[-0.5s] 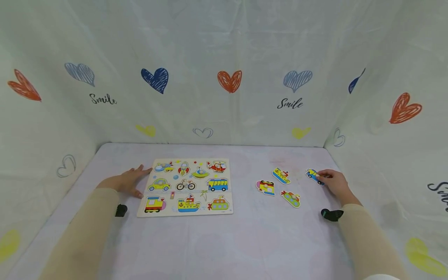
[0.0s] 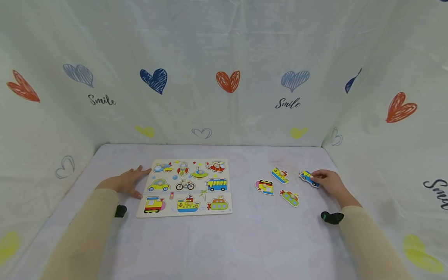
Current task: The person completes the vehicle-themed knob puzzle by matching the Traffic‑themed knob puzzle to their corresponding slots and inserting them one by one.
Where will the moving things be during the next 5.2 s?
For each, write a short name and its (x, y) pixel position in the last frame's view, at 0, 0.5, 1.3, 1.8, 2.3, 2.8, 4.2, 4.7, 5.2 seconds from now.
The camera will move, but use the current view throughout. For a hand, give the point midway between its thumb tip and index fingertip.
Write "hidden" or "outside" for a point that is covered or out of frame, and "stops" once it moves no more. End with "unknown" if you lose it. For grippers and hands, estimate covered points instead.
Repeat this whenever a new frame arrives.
blue and yellow bus puzzle piece: (309, 179) (296, 177) (265, 181) (248, 181) (233, 181) (219, 184) stops
right hand: (312, 178) (296, 176) (264, 181) (246, 180) (231, 181) (218, 183) (213, 185) (215, 184) (230, 181)

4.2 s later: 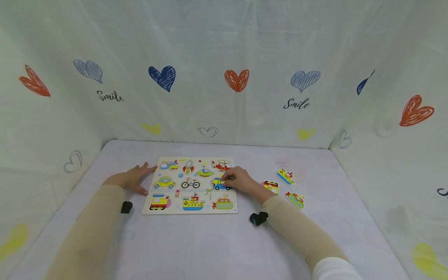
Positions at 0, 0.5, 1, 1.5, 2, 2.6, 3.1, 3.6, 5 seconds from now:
red and yellow train puzzle piece: (270, 187) (270, 187) (270, 187) (270, 187) (270, 188) (270, 188) (270, 188) (265, 189) (227, 191)
right hand: (219, 185) (220, 184) (236, 181) (255, 181) (266, 185) (269, 189) (269, 189) (265, 189) (226, 192)

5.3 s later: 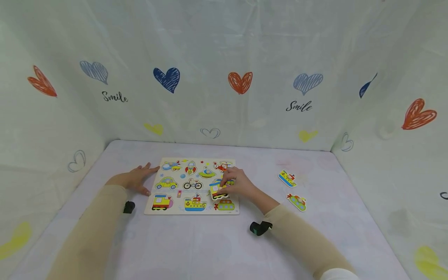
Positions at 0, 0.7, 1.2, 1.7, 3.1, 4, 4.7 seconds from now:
red and yellow train puzzle piece: (219, 191) (195, 194) (177, 198) (164, 201) stops
right hand: (216, 192) (189, 196) (171, 199) (159, 201) (157, 202) (157, 202) (198, 183)

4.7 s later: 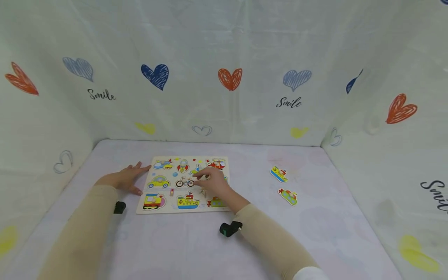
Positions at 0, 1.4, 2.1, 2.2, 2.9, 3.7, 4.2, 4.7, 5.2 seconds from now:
yellow and blue ship puzzle piece: (279, 174) (278, 172) (278, 174) (278, 174) (255, 177) (222, 192) (206, 199) (197, 201) (193, 201)
right hand: (190, 181) (274, 173) (281, 174) (281, 174) (256, 175) (219, 191) (203, 199) (193, 200) (189, 201)

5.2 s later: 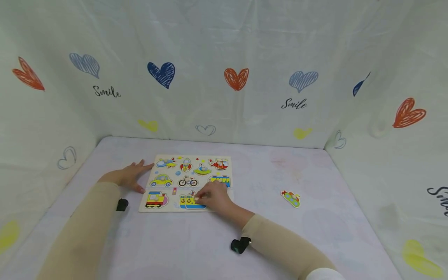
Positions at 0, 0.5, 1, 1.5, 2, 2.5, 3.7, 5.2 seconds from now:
green submarine puzzle piece: (291, 198) (291, 198) (291, 198) (291, 198) (291, 198) (291, 198) (291, 197) (268, 201)
right hand: (192, 201) (186, 200) (185, 201) (204, 197) (231, 195) (248, 193) (288, 198) (268, 201)

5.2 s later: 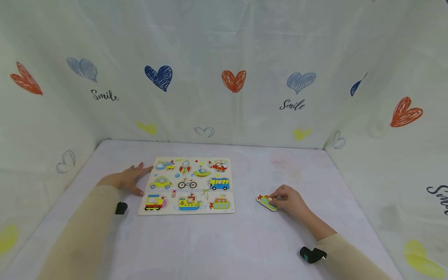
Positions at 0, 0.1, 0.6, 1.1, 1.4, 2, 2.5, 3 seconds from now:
green submarine puzzle piece: (267, 202) (263, 203) (242, 207) (227, 207) (224, 204) stops
right hand: (268, 202) (262, 203) (241, 207) (226, 208) (222, 204) stops

